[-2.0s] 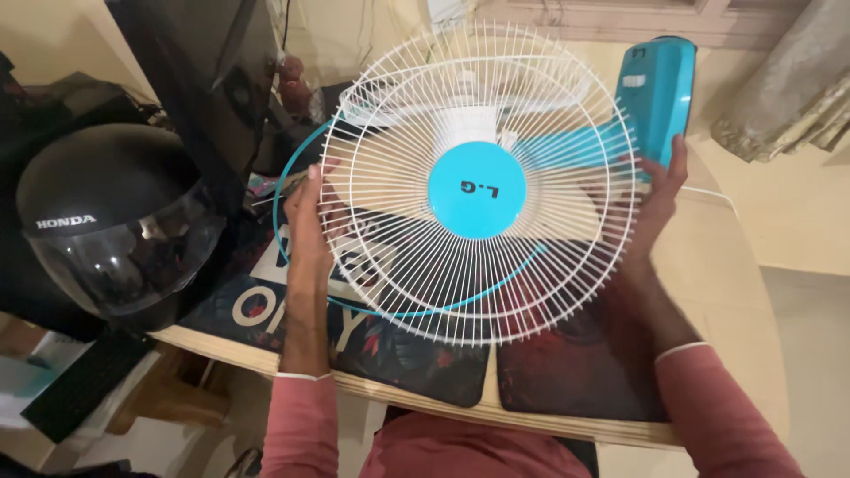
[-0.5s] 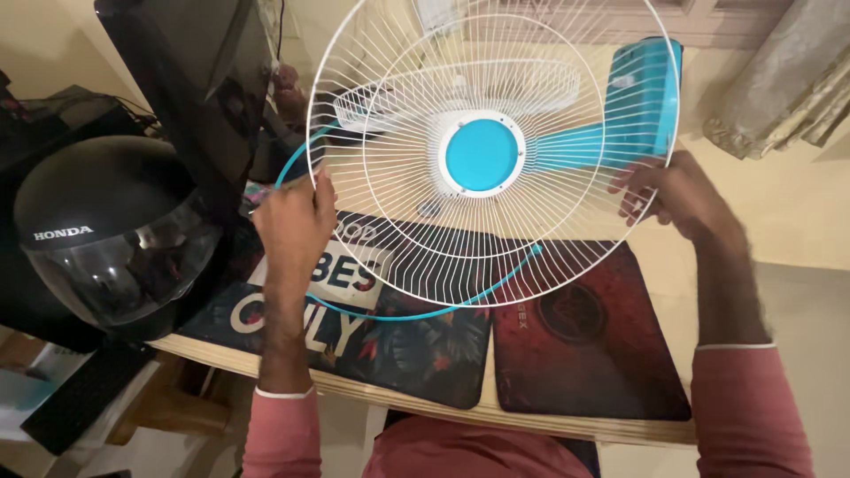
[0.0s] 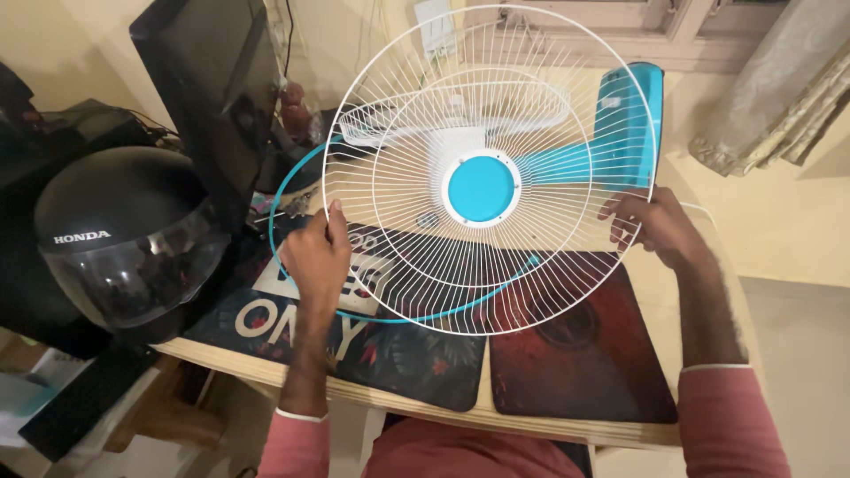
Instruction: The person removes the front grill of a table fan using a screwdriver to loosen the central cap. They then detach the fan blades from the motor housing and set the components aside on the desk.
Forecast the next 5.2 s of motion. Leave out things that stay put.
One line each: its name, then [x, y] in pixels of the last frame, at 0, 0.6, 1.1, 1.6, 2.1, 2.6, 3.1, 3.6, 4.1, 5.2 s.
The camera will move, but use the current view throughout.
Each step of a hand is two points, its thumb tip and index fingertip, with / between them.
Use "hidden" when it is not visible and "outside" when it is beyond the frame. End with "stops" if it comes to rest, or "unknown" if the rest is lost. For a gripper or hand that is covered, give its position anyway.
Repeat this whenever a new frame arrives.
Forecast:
left hand: [335, 206]/[336, 222] [370, 199]/[360, 174] [480, 194]/[452, 158] [458, 177]/[447, 154] stops
right hand: [621, 209]/[608, 214] [577, 194]/[583, 152] [509, 208]/[520, 159] [494, 192]/[499, 163] [489, 183]/[486, 168] [484, 191]/[483, 171] [479, 181]/[477, 167] [470, 170]/[478, 173] [473, 184]/[471, 182] [465, 180]/[465, 173]

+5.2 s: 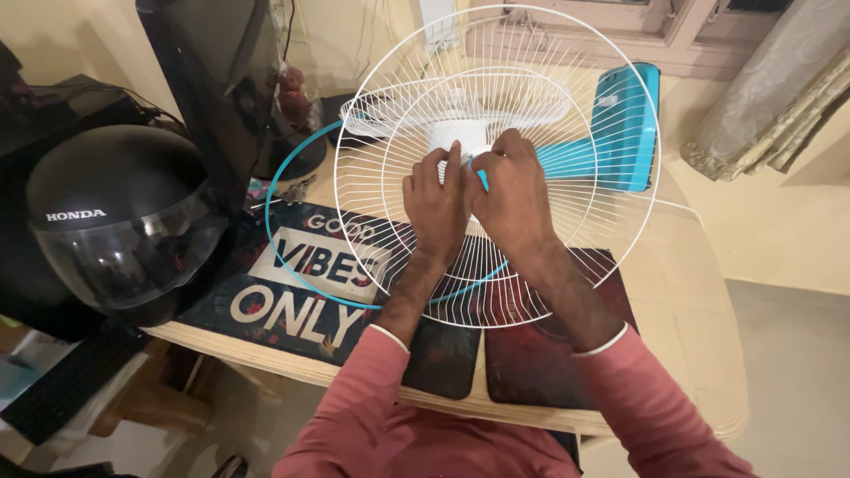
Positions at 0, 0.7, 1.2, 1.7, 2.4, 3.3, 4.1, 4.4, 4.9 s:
yellow-handled screwdriver: hidden [491, 170] [493, 169] [494, 168] [493, 175] [502, 182] [516, 188] [513, 192] [504, 187]
left hand: [466, 168]/[456, 142] [467, 178]/[473, 149] [466, 177]/[475, 150] [470, 180]/[476, 152] [468, 179]/[475, 153] [468, 174]/[457, 161] [471, 177]/[459, 159] [472, 178]/[460, 160] [473, 177]/[467, 159]
right hand: [475, 172]/[475, 165] [487, 174]/[489, 158] [484, 168]/[485, 161] [480, 167]/[488, 154] [490, 179]/[485, 160] [501, 184]/[502, 177] [505, 188]/[516, 174] [501, 190]/[512, 178] [497, 194]/[502, 175]

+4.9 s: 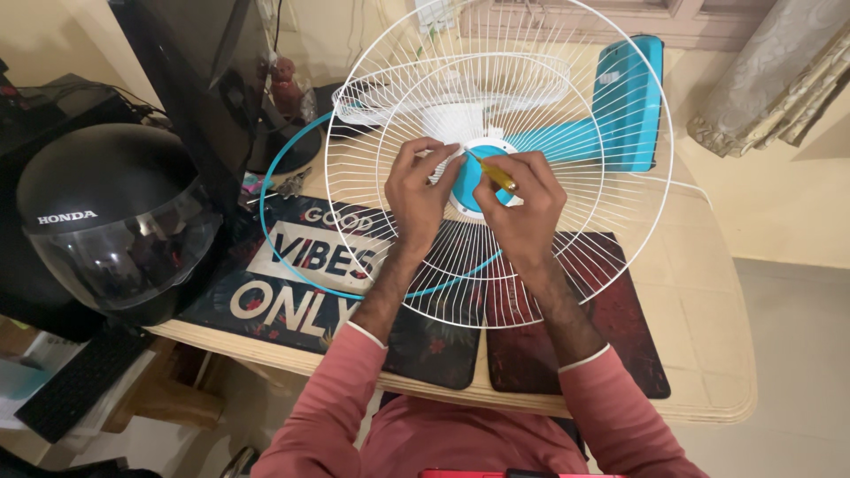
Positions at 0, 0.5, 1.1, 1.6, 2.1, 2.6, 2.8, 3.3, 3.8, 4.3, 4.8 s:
yellow-handled screwdriver: [493, 170] [506, 179] [533, 176] [555, 197] [553, 215] [552, 212] [544, 208] [543, 208] [540, 207] [532, 207] [526, 198]
left hand: [461, 161]/[454, 143] [465, 158]/[465, 141] [468, 150]/[458, 147] [462, 145]/[450, 148] [477, 151]/[456, 156] [458, 174]/[450, 169] [451, 183]/[452, 169] [452, 186]/[455, 171] [453, 185]/[456, 172] [452, 192]/[458, 173] [450, 194]/[458, 171]
right hand: [485, 178]/[490, 157] [499, 180]/[499, 164] [522, 173]/[530, 154] [543, 193]/[551, 179] [543, 202]/[547, 198] [542, 199]/[548, 198] [532, 199]/[540, 197] [533, 200]/[542, 193] [530, 199]/[538, 192] [519, 197]/[530, 194] [523, 197]/[519, 181]

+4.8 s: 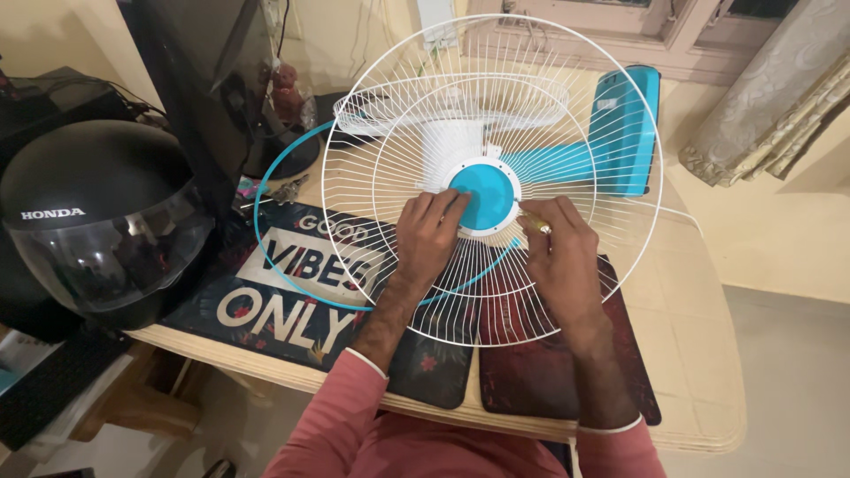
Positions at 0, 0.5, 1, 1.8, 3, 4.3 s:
left hand: [454, 213]/[465, 191] [455, 212]/[465, 190] [456, 213]/[467, 191] [457, 214]/[466, 191] [456, 212]/[467, 191] [468, 203]/[464, 190]
right hand: [529, 222]/[527, 206] [515, 212]/[534, 207] [520, 216]/[524, 204] [525, 210]/[546, 188] [527, 220]/[545, 209] [511, 208]/[520, 197]

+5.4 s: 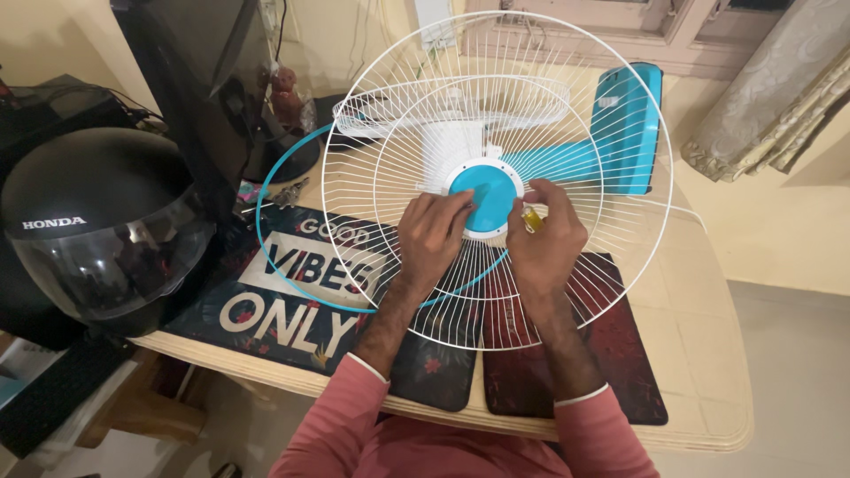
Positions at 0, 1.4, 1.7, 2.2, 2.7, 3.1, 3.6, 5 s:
yellow-handled screwdriver: [530, 218] [536, 222] [527, 223] [524, 216] [519, 224] [545, 219] [530, 211] [503, 238]
left hand: [468, 206]/[468, 193] [470, 208]/[470, 193] [472, 209]/[469, 191] [469, 211]/[470, 198] [471, 209]/[471, 199] [467, 204]/[466, 193] [450, 194]/[448, 180] [454, 198]/[453, 186]
right hand: [517, 202]/[533, 182] [518, 201]/[531, 187] [495, 205]/[509, 186] [481, 209]/[492, 186] [490, 219]/[500, 182] [511, 215]/[510, 200] [511, 203]/[500, 218] [486, 240]/[507, 206]

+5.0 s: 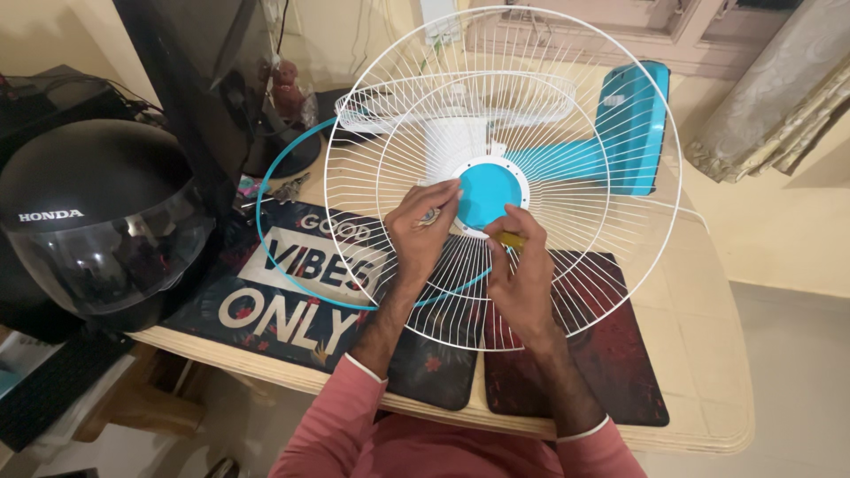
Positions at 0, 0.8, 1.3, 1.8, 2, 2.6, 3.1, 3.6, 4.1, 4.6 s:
yellow-handled screwdriver: [506, 238] [486, 237] [479, 251] [479, 241] [480, 242] [477, 245] [480, 230] [486, 227] hidden hidden
right hand: [489, 240]/[511, 205] [472, 238]/[488, 203] [461, 237]/[471, 228] [470, 237]/[489, 224] [468, 239]/[488, 224] [482, 249]/[464, 210] [476, 234]/[473, 210] [466, 229]/[486, 187] [468, 232]/[470, 199] [467, 232]/[477, 209]

